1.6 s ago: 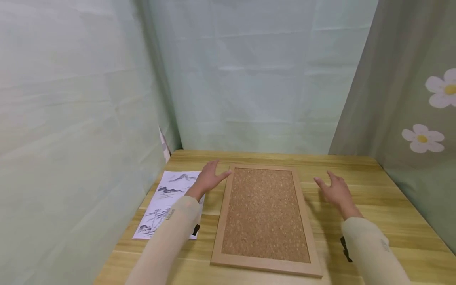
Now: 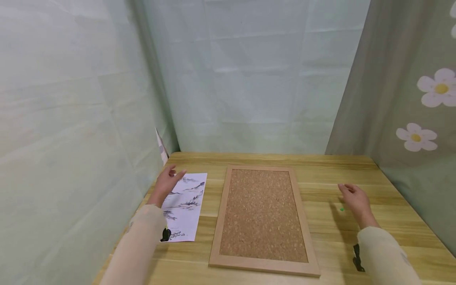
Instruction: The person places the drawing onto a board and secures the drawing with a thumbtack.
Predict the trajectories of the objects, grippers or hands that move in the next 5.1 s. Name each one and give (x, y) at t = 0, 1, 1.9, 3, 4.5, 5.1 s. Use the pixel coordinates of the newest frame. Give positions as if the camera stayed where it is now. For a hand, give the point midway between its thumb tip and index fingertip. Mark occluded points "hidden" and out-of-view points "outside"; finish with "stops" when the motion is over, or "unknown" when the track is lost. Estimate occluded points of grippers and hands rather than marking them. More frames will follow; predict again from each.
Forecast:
ink landscape drawing on white paper: (177, 205) (177, 205) (177, 205) (176, 205) (179, 206) (183, 197)
left hand: (171, 168) (145, 186) (143, 196) (143, 201) (147, 199) (152, 191)
right hand: (338, 185) (341, 193) (341, 203) (339, 205) (336, 208) (336, 208)

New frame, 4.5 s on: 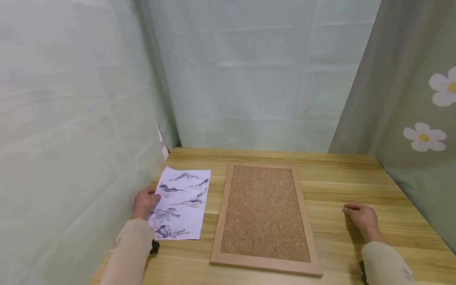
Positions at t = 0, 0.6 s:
ink landscape drawing on white paper: (180, 203) (184, 194)
left hand: (148, 195) (153, 187)

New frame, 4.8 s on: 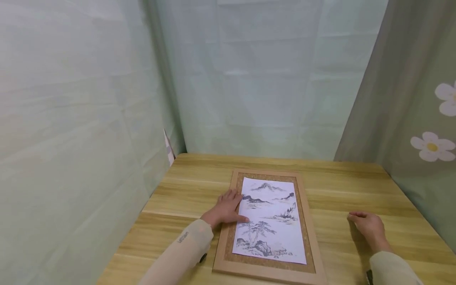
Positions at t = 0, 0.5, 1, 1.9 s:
small green thumbtack: hidden (335, 210) (321, 205) (300, 188)
right hand: (344, 215) (331, 209) (314, 204) (292, 188)

